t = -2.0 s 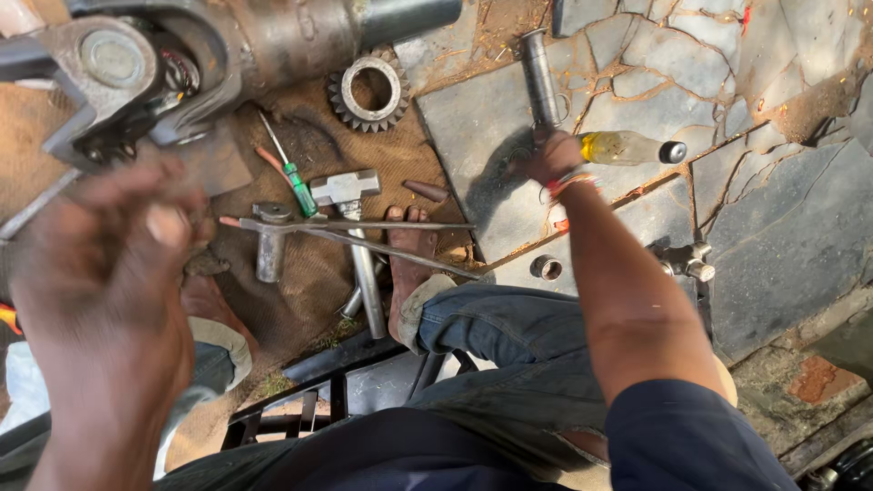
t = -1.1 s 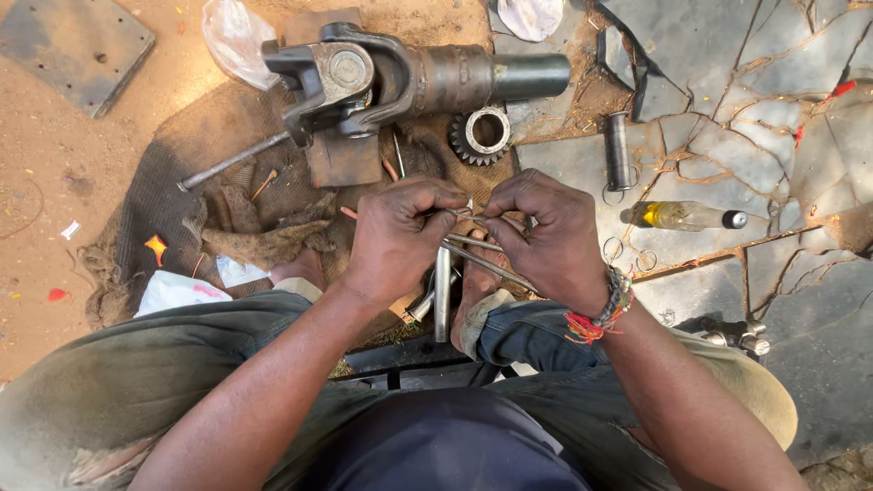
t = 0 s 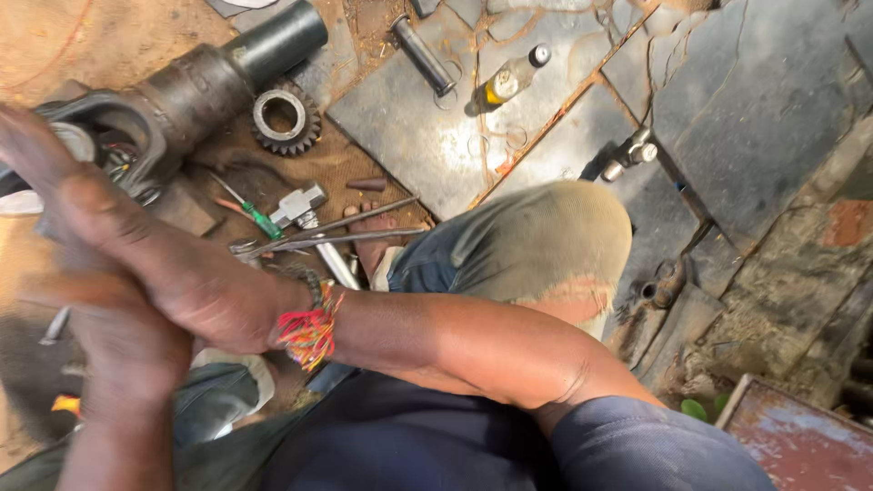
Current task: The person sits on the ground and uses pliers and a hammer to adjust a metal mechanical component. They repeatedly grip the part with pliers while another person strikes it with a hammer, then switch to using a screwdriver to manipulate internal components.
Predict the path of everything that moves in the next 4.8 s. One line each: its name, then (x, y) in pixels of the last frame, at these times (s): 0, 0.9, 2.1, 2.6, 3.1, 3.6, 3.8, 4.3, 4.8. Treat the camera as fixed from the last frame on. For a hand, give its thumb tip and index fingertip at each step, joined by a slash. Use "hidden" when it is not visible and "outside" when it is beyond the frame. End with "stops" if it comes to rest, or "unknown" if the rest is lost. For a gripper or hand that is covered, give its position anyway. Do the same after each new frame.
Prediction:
thin metal snap ring: hidden hidden hidden (207, 223) (205, 209) (122, 252) (138, 255) (130, 260) (110, 249)
orange-handled pliers: (189, 240) (189, 240) (189, 240) (189, 240) (189, 240) (189, 240) (186, 247) (176, 263) (148, 317)
left hand: (149, 268)/(96, 167) outside/(29, 187) (44, 154)/(135, 161) (172, 220)/(182, 204) (200, 226)/(192, 207) (102, 266)/(108, 256) (118, 269)/(117, 257) (107, 271)/(109, 261) (92, 260)/(87, 250)
right hand: (193, 176)/(112, 194) (32, 333)/(12, 164) (93, 226)/(82, 195) (226, 235)/(199, 226) (230, 203)/(248, 211) (299, 215)/(299, 212) (275, 217)/(277, 204) (274, 237)/(291, 229) (276, 253)/(278, 239)

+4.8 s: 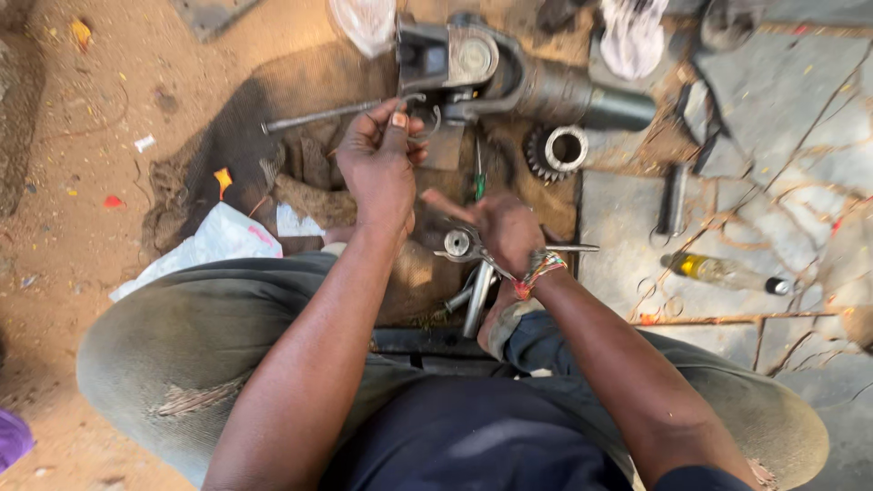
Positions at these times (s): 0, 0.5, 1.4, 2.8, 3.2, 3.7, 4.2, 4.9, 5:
thin metal snap ring: (419, 119) (442, 96) (477, 61) (470, 66) (458, 55) (457, 60) (463, 68) (460, 63) (467, 71)
orange-handled pliers: (453, 210) (495, 225) (605, 72) (524, 31) (516, 34) (520, 44) (522, 52) (504, 45) (508, 36)
left hand: (402, 115)/(403, 105) (454, 156)/(460, 150) (475, 103)/(469, 49) (476, 110)/(473, 58) (477, 109)/(473, 63) (464, 88)/(468, 51) (454, 91)/(449, 68) (452, 82)/(449, 64) (451, 83)/(447, 63)
right hand: (478, 211)/(486, 203) (543, 176)/(519, 190) (767, 27)/outside outside (533, 25)/outside (532, 48)/outside (533, 45)/(528, 12) (512, 35)/(503, 14) (507, 20)/outside

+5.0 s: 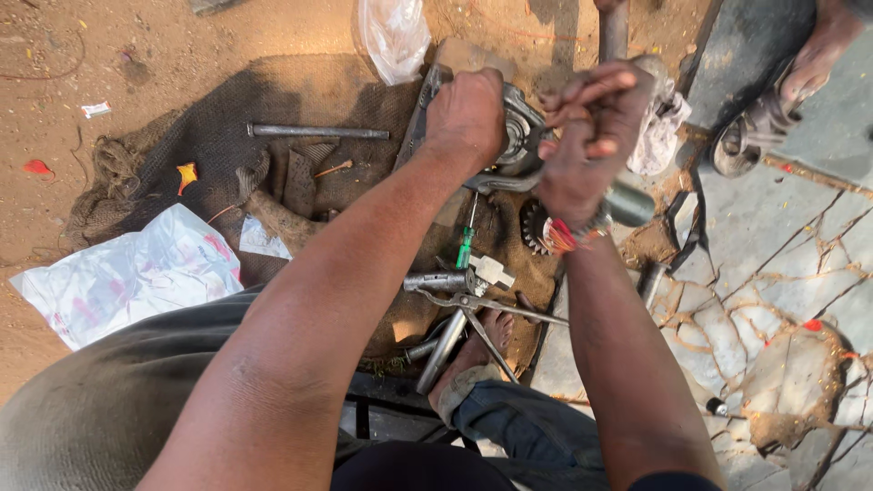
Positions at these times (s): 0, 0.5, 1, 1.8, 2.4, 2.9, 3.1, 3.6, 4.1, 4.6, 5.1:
orange-handled pliers: (573, 120) (594, 130) (576, 135) (611, 134) (592, 140) (614, 144) (585, 146) (635, 139) (577, 237) (560, 261) (560, 261)
long iron tongs: (482, 312) (482, 312) (482, 312) (482, 312) (482, 312) (482, 312) (482, 312) (482, 312) (482, 312) (472, 299) (507, 337)
left hand: (483, 128)/(485, 103) (473, 137)/(493, 94) (480, 138)/(493, 97) (456, 137)/(488, 96) (463, 139)/(491, 98) (463, 140)/(488, 100) (473, 142)/(492, 100) (465, 140)/(490, 104) (474, 136)/(487, 101) (459, 132)/(473, 94) (457, 310)/(441, 254)
right hand: (575, 100)/(592, 80) (673, 105)/(661, 104) (651, 130)/(635, 121) (697, 118)/(675, 104) (637, 116)/(622, 111) (670, 116)/(659, 106) (625, 99)/(608, 94) (688, 134)/(666, 120) (541, 240)/(562, 234) (466, 338)/(491, 279) (477, 349)/(491, 303)

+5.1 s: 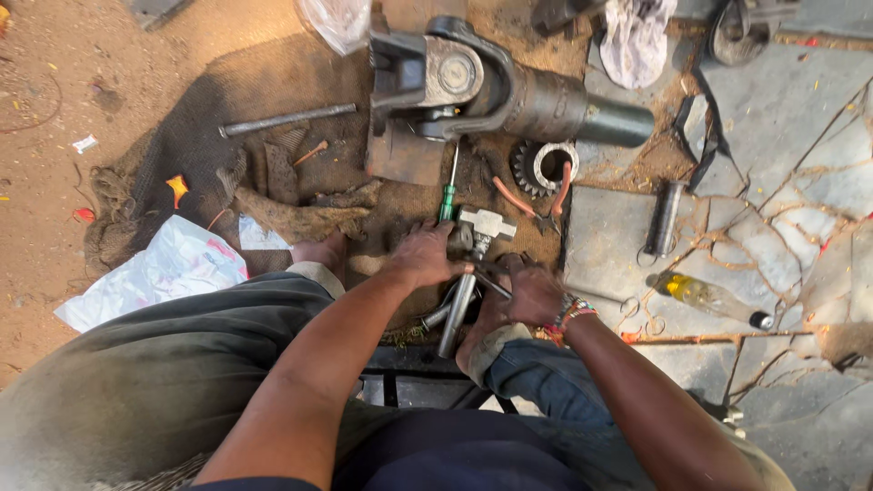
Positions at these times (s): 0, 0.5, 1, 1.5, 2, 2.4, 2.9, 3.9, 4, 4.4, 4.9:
long iron tongs: (525, 289) (616, 333) (731, 250) (704, 263) (703, 284) (666, 266) (766, 295) outside outside (842, 327) (811, 311)
steel socket tube: (457, 237) (477, 174) (475, 8) (473, 3) (478, 168) (422, 226) stops
small silver hammer: (469, 273) (469, 273) (469, 273) (469, 273) (469, 273) (469, 273) (489, 231) (481, 240) stops
short flanged steel pin: (436, 318) (436, 318) (436, 318) (436, 318) (436, 318) hidden hidden (488, 158) (520, 125) (512, 38) (510, 38)
left hand: (471, 272)/(448, 222) (494, 198)/(474, 167) (466, 37)/outside (464, 26)/outside (470, 189)/(464, 126) (386, 200)/(371, 200) (467, 290)/(475, 260) (443, 159)/(442, 141) (446, 105)/(441, 79) outside unknown
right hand: (499, 307)/(508, 261) (603, 345)/(588, 328) (656, 270)/(654, 262) (635, 271)/(630, 262) (656, 275)/(645, 249) (675, 281)/(659, 261) (752, 313)/(728, 282) (768, 296)/(748, 269) (762, 294)/(740, 267) (711, 283)/(693, 257) (697, 283)/(678, 256)

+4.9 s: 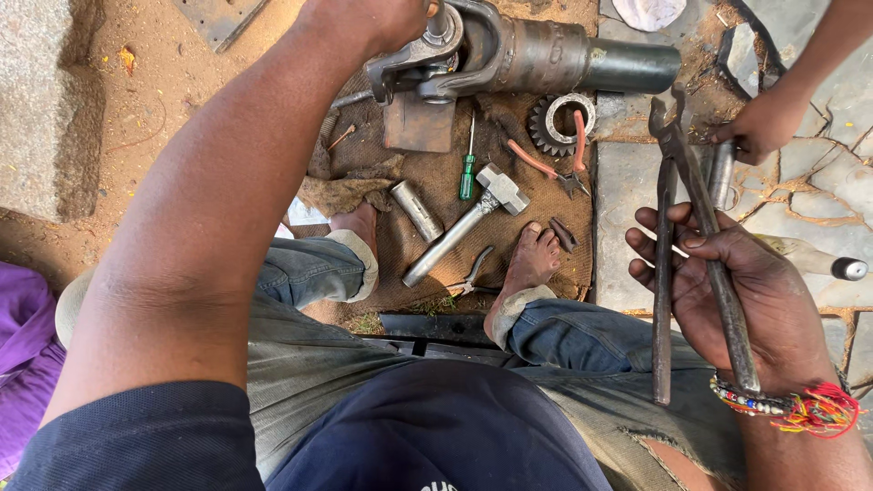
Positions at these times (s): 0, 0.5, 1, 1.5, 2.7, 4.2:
long iron tongs: (689, 211) (681, 210) (682, 211) (660, 220) (618, 192) (499, 161)
short flanged steel pin: (438, 23) (435, 23) (431, 67) (426, 193) stops
thick dark steel drift pin: (720, 172) (720, 172) (720, 172) (720, 172) outside outside
right hand: (697, 244)/(672, 216) (690, 240)/(667, 216) (691, 245)/(666, 220) (668, 241)/(643, 219) (625, 243)/(609, 213) (529, 213)/(510, 195)

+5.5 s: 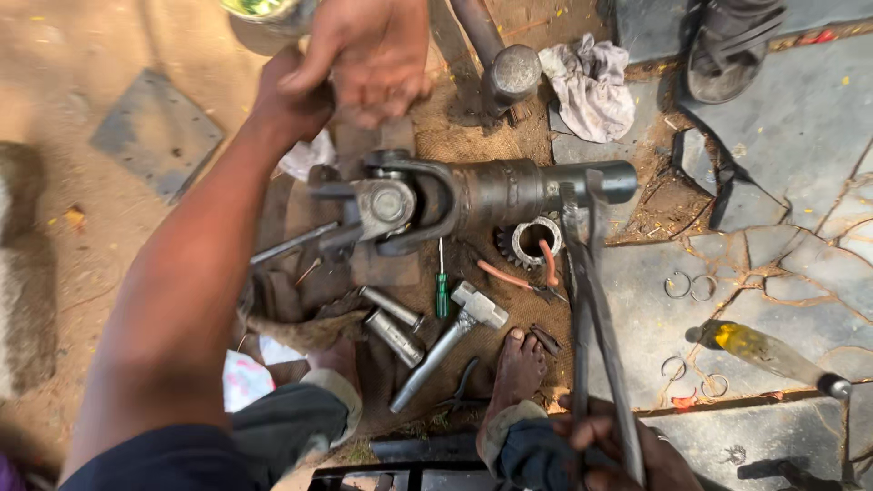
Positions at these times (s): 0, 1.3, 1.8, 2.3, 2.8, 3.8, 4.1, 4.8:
orange-handled pliers: (532, 278) (532, 278) (532, 278) (532, 278) (532, 278) (532, 278) (539, 272) (321, 207)
long iron tongs: (589, 307) (476, 484) (477, 447) (410, 298) (430, 285) (497, 400) (474, 406) (474, 406)
thick dark steel drift pin: hidden (370, 372) (389, 323) (340, 203) (359, 190) (449, 334) (416, 360) hidden
left hand: (325, 84)/(307, 61) (367, 384)/(380, 327) (366, 337)/(372, 298) (384, 180)/(387, 155) (385, 176)/(395, 160) (427, 341)/(420, 336) (435, 287)/(425, 278) (474, 259)/(471, 226)
right hand: (592, 473)/(582, 441) outside outside/(516, 489) (487, 405)/(488, 370) (489, 381)/(489, 344) (505, 440)/(499, 430) (548, 279)/(567, 275) (526, 198)/(483, 162)

